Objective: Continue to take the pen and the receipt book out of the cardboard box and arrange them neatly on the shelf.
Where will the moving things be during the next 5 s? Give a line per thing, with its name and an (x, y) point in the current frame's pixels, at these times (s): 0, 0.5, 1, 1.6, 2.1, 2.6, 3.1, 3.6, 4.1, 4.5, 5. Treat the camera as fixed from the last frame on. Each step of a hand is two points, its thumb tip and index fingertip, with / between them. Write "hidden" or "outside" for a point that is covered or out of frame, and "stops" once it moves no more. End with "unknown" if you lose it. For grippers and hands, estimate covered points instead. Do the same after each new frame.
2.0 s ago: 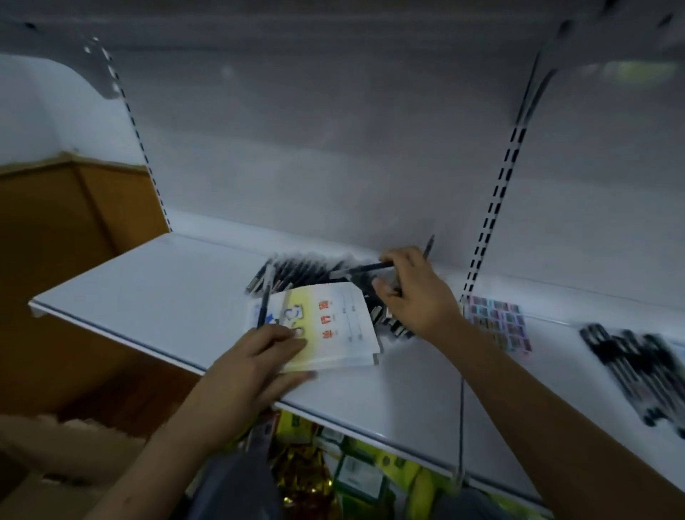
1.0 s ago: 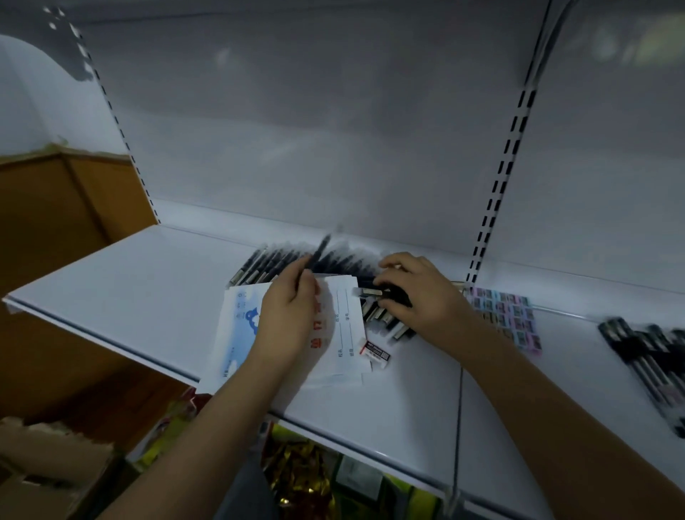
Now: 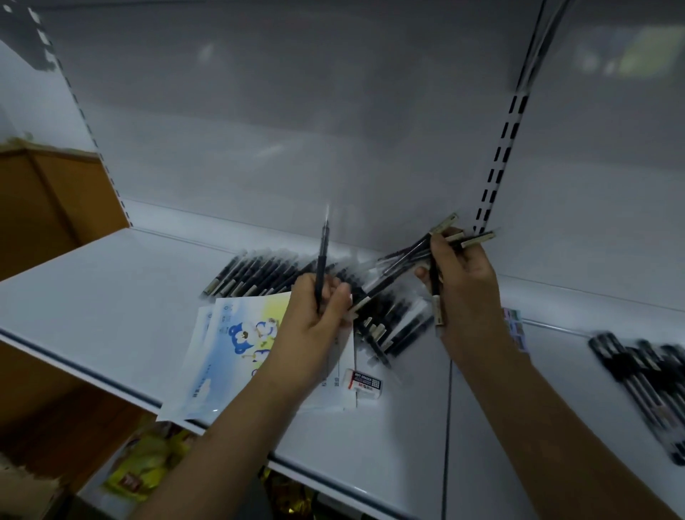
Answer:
black pen with clear cap: (322, 257) (297, 259) (311, 264) (335, 272) (318, 258) (330, 243) (355, 265) (391, 298) hidden hidden hidden
bunch of black pens: (428, 252) (397, 273) (435, 268) (407, 284) (420, 270) (413, 268) (367, 284) (401, 296) (383, 303) (392, 284) (459, 261)
black pen with clear cap: hidden hidden hidden hidden hidden hidden hidden hidden (338, 274) (336, 244) (318, 303)
left hand: (345, 283)/(341, 294) (339, 285)/(328, 287) (330, 300)/(320, 304) (337, 293)/(332, 294) (316, 272)/(321, 316) (334, 265)/(341, 296) (360, 274)/(377, 280) (394, 315)/(405, 318) (314, 281)/(309, 274) (315, 251)/(315, 250) (322, 238)/(337, 258)
right hand: (433, 236)/(432, 236) (402, 256)/(396, 260) (441, 257)/(439, 257) (390, 277)/(387, 276) (403, 263)/(402, 244) (399, 263)/(394, 248) (370, 292)/(358, 263) (399, 255)/(372, 268) (361, 317)/(391, 321) (379, 289)/(390, 306) (438, 230)/(429, 230)

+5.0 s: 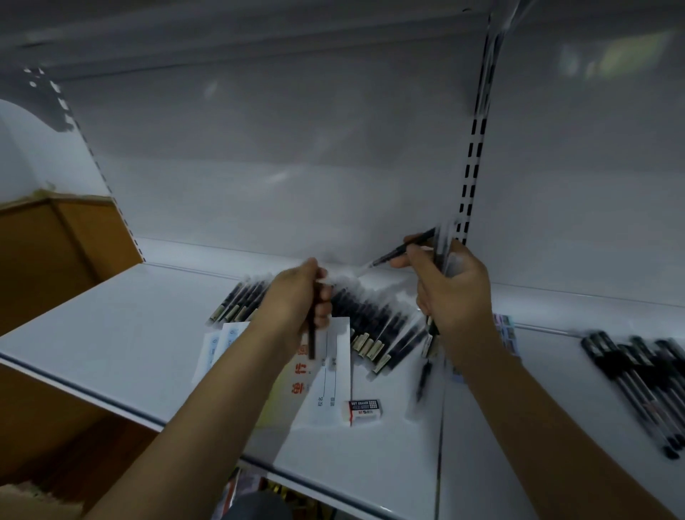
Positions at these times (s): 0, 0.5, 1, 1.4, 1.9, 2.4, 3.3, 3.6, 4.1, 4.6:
thin stack of cartoon exercise books: (289, 375) (289, 375) (289, 375) (289, 375) (289, 375) (289, 375) (236, 357) (298, 293) (682, 376) outside
white eraser in printed sleeve: (364, 411) (364, 411) (364, 411) (364, 411) (364, 411) (364, 411) (372, 376) (486, 418) (498, 401) (498, 401)
bunch of black pens: (439, 273) (417, 284) (390, 298) (429, 325) (429, 340) (416, 342) hidden hidden hidden hidden
black pen with clear cap: (312, 322) (326, 321) (317, 289) (358, 283) hidden hidden hidden hidden hidden hidden
left hand: (313, 260)/(328, 278) (323, 256)/(328, 269) (327, 283)/(338, 283) (358, 274)/(369, 276) (396, 357)/(411, 326) (321, 348)/(325, 315) (187, 309)/(199, 314) (232, 250)/(244, 254) (592, 235)/(580, 249) (625, 357)/(638, 347)
right hand: (415, 246)/(408, 246) (384, 257)/(389, 255) (367, 289)/(369, 293) (416, 266)/(412, 280) (422, 279)/(420, 276) (399, 385)/(402, 337) (362, 387)/(358, 365) (484, 426)/(502, 428) outside outside

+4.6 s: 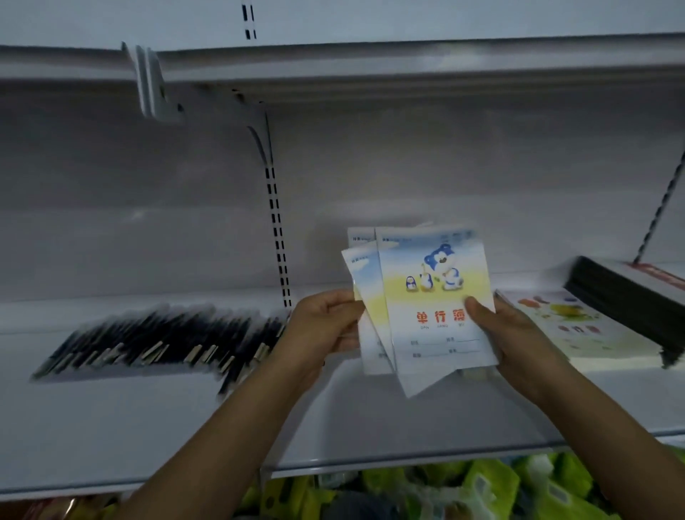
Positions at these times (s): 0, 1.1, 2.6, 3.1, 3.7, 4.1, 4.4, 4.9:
thin stack of cartoon exercise books: (426, 302) (476, 334) (483, 329) stops
large pile of black pens: (166, 343) (166, 343) (166, 343) (166, 343) (166, 343) (166, 343) (166, 343) (179, 339)
left hand: (359, 310)/(368, 303) (478, 370)/(450, 324) (493, 366)/(472, 330) (491, 367)/(467, 332) (296, 358)/(300, 349) (256, 361)/(262, 346) (243, 398)/(237, 359) (236, 372)/(246, 331)
right hand: (465, 301)/(452, 295) (499, 348)/(512, 302) (561, 364)/(541, 336) (567, 369)/(541, 320) (347, 367)/(346, 344) (325, 373)/(325, 359) (281, 355)/(286, 322) (245, 369)/(238, 335)

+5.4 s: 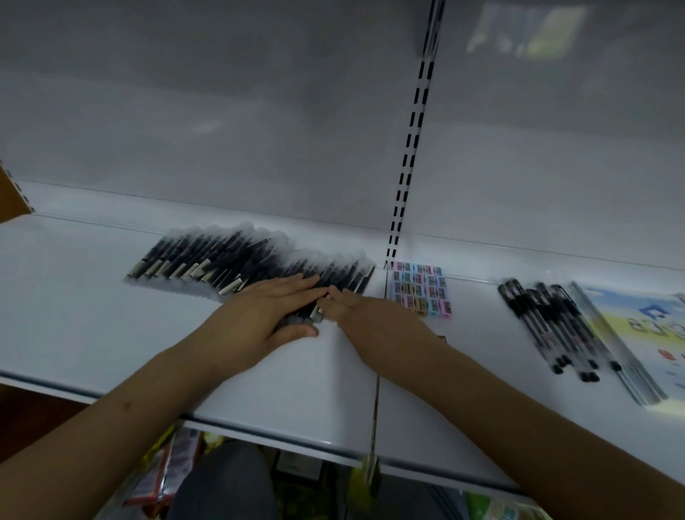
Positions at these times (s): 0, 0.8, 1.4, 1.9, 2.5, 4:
left hand: (315, 330)/(327, 282) (265, 276)/(263, 240) (243, 258)/(237, 224) (267, 297)/(285, 258) (288, 302)/(299, 258) (189, 286)/(198, 241)
right hand: (352, 323)/(317, 288) (365, 244)/(353, 237) (299, 315)/(324, 268) (279, 310)/(304, 260) (288, 303)/(312, 263) (244, 295)/(252, 253)

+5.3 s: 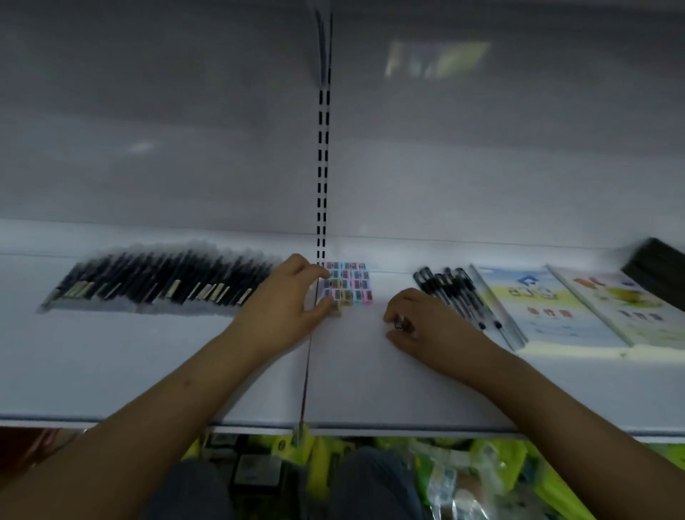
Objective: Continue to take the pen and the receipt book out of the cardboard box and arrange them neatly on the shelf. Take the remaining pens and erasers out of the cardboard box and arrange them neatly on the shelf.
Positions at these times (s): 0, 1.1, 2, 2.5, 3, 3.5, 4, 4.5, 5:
white eraser in printed sleeve: (402, 324) (374, 270) hidden hidden hidden hidden hidden hidden hidden
left hand: (333, 295)/(331, 272) (336, 315)/(317, 319) (225, 323)/(222, 296) unknown
right hand: (389, 330)/(385, 321) (373, 275)/(373, 263) (286, 256)/(293, 232) outside outside outside outside outside outside

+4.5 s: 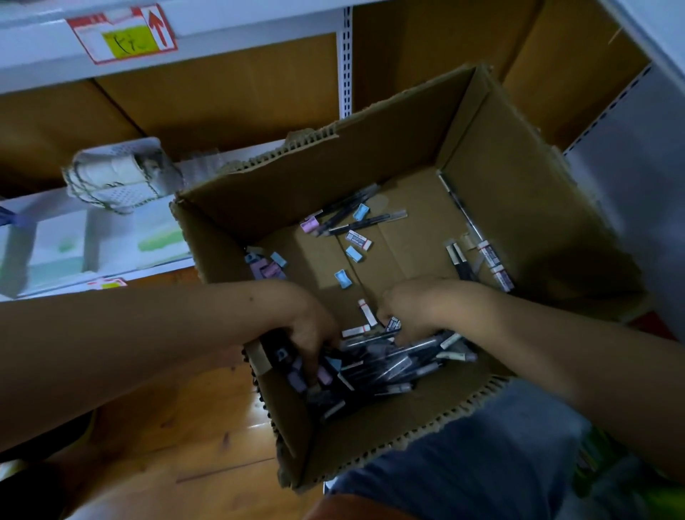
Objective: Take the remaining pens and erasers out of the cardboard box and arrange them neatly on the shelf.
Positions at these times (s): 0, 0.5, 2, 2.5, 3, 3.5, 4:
left hand: (318, 375)/(328, 354) (336, 310)/(342, 302) outside outside unknown
right hand: (394, 343)/(382, 322) (383, 278)/(386, 272) unknown

